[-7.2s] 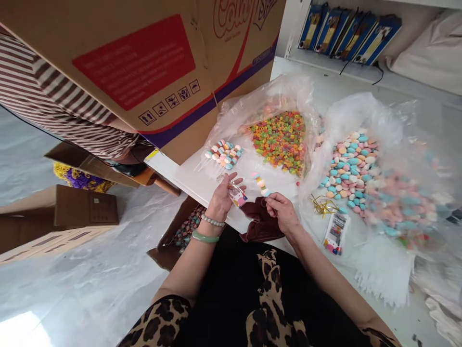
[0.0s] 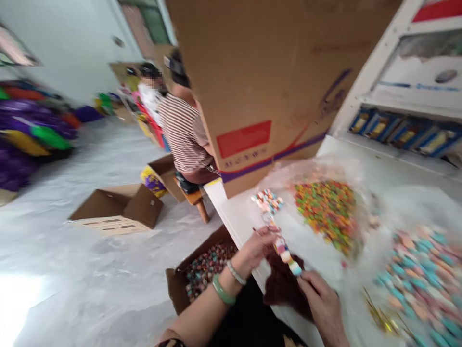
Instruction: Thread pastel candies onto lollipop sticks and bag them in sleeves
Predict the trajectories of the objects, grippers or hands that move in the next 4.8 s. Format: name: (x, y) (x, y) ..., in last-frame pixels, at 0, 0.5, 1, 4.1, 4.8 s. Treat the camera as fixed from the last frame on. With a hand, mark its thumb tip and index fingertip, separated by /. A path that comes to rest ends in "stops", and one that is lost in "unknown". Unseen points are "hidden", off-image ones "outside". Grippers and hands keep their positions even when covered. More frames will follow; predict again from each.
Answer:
clear printed candy sleeve: (276, 238) (274, 239) (281, 254) (305, 268) (331, 281)
pastel candy skewer: (287, 257) (286, 260) (285, 262) (304, 271) (328, 282)
left hand: (279, 238)/(279, 232) (282, 244)/(278, 243) (288, 257)/(286, 257) (308, 287)/(303, 300) (315, 287)/(306, 289)

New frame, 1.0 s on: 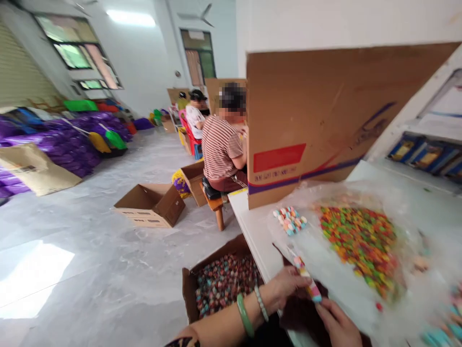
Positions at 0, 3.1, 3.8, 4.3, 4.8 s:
clear printed candy sleeve: (304, 274) (333, 293) (364, 317) (335, 287) (333, 286)
pastel candy skewer: (309, 283) (332, 297) (359, 317) (331, 287) (330, 286)
left hand: (313, 277)/(310, 278) (336, 317)/(329, 330) (344, 320)/(332, 321) (325, 293)/(316, 296) (326, 296)/(317, 299)
right hand: (313, 299)/(313, 300) (325, 289)/(321, 281) (362, 315)/(357, 311) outside outside

